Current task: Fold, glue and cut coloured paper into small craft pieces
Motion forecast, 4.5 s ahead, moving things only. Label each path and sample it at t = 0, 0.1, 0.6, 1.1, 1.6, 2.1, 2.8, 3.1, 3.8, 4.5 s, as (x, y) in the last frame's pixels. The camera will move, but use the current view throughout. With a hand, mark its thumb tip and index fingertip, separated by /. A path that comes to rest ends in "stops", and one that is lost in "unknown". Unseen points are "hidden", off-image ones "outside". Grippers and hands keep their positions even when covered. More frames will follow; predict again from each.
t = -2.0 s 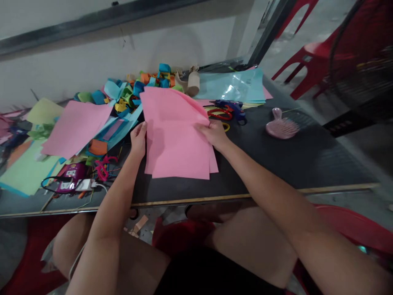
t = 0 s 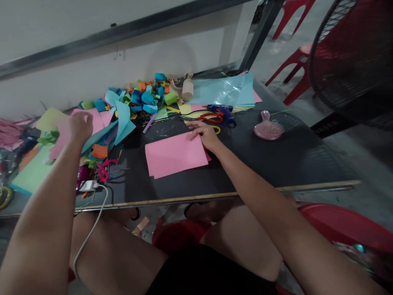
stack of pink paper half-sheets: (176, 155) (178, 155) (180, 150) (170, 138) (170, 148) (169, 153) stops
large pink paper sheet: (75, 133) (75, 132) (84, 133) stops
left hand: (94, 116)/(94, 116) (100, 112)/(100, 109) (174, 144)/(173, 137) (160, 133)/(156, 128) (160, 131)/(158, 134) (159, 133)/(157, 132) (158, 130)/(158, 130) (158, 130)/(157, 130) (158, 129)/(158, 129) (153, 125)/(154, 132)
right hand: (188, 136)/(189, 139) (189, 135)/(190, 140) (192, 127)/(188, 121) (177, 131)/(181, 136) (178, 131)/(180, 134) (178, 132)/(179, 136) (177, 132)/(183, 137) (177, 131)/(182, 136) (179, 129)/(184, 136) (177, 131)/(184, 138)

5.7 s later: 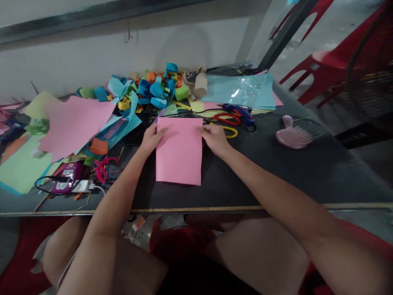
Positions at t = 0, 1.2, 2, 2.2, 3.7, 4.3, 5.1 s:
stack of pink paper half-sheets: (179, 151) (178, 113) (178, 112) (178, 112) (176, 100) (185, 92) (175, 107)
left hand: (169, 127)/(167, 127) (170, 132)/(165, 123) (170, 132)/(166, 123) (169, 132)/(166, 122) (167, 126)/(168, 129) (180, 130)/(181, 135) (137, 112)/(140, 118)
right hand: (193, 127)/(197, 137) (192, 130)/(194, 140) (190, 132)/(194, 140) (190, 132)/(194, 140) (206, 128)/(198, 131) (177, 146)/(179, 144) (182, 146)/(185, 145)

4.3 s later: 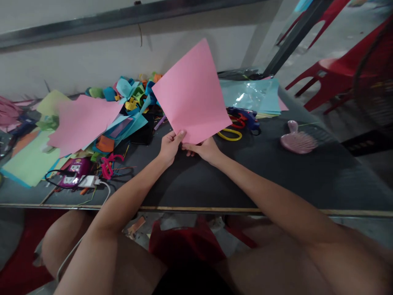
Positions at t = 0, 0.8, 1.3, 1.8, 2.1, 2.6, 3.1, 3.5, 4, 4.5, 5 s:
stack of pink paper half-sheets: (193, 93) (182, 107) (192, 102) (200, 111) (198, 114) (194, 126) (192, 141) (186, 133) (189, 135) (192, 138) (193, 139)
left hand: (186, 130)/(186, 135) (144, 112)/(147, 117) (177, 139)/(174, 132) (188, 138)/(185, 132) (184, 141)/(180, 127) (178, 153)/(182, 143) (172, 127)/(169, 140) (171, 127)/(170, 134) (171, 124)/(169, 132) (174, 128)/(174, 132) (172, 128)/(171, 128)
right hand: (182, 146)/(184, 144) (187, 146)/(190, 146) (214, 115)/(210, 118) (200, 122)/(197, 130) (242, 101)/(227, 107) (203, 120)/(203, 118) (195, 132)/(197, 130) (196, 129)/(197, 132) (201, 129)/(201, 131) (201, 130)/(202, 132) (202, 129)/(204, 133)

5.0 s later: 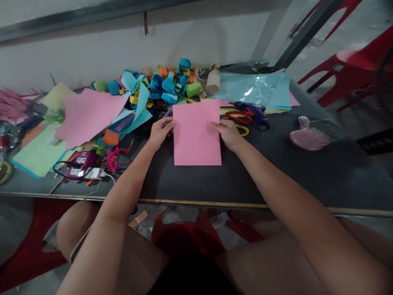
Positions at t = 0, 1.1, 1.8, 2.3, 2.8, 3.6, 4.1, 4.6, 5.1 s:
stack of pink paper half-sheets: (197, 134) (199, 130) (198, 130) (195, 135) (190, 133) (190, 133) (190, 142) (185, 147) (185, 132)
left hand: (176, 122)/(175, 122) (174, 120)/(172, 124) (172, 119)/(171, 122) (176, 119)/(176, 122) (172, 116)/(171, 119) (177, 123)/(175, 126) (181, 128)/(176, 133) (180, 129)/(175, 134) (174, 117)/(170, 125)

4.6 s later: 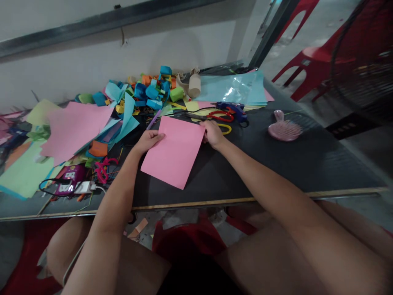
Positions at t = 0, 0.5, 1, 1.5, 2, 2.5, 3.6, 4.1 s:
stack of pink paper half-sheets: (174, 152) (173, 137) (165, 125) (167, 126) (173, 144) (175, 143) (177, 149) (177, 150)
small blue paper card with writing: hidden hidden hidden hidden hidden hidden (163, 118) (183, 127)
narrow pink paper strip: hidden hidden hidden hidden hidden hidden (150, 107) (173, 117)
bunch of light and dark blue paper sheets: (125, 127) (125, 127) (125, 127) (125, 127) (123, 121) (125, 125) (117, 130) (117, 130)
left hand: (167, 135)/(163, 140) (160, 124)/(158, 132) (150, 120)/(151, 129) (151, 122)/(153, 128) (123, 125)/(124, 119) (126, 132)/(125, 127) (158, 129)/(152, 123) (172, 135)/(170, 135)
right hand: (198, 117)/(204, 135) (183, 131)/(195, 143) (182, 141)/(193, 149) (195, 127)/(192, 140) (184, 133)/(190, 138) (184, 133)/(189, 137) (183, 136)/(185, 131) (181, 131)/(182, 134)

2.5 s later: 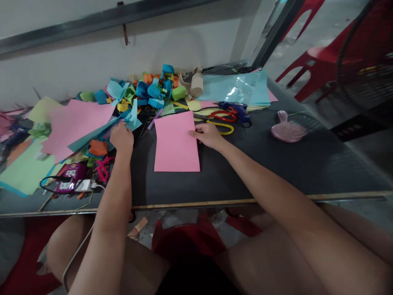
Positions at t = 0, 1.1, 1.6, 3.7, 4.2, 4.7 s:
small blue paper card with writing: hidden (164, 117) (184, 126) (172, 108) stops
narrow pink paper strip: hidden (151, 105) (174, 116) hidden hidden hidden
bunch of light and dark blue paper sheets: (127, 123) (118, 128) stops
left hand: (127, 130)/(126, 125) (159, 128)/(153, 122) (173, 135)/(171, 135) (173, 139)/(179, 136) (172, 138)/(178, 136) (148, 125)/(149, 121)

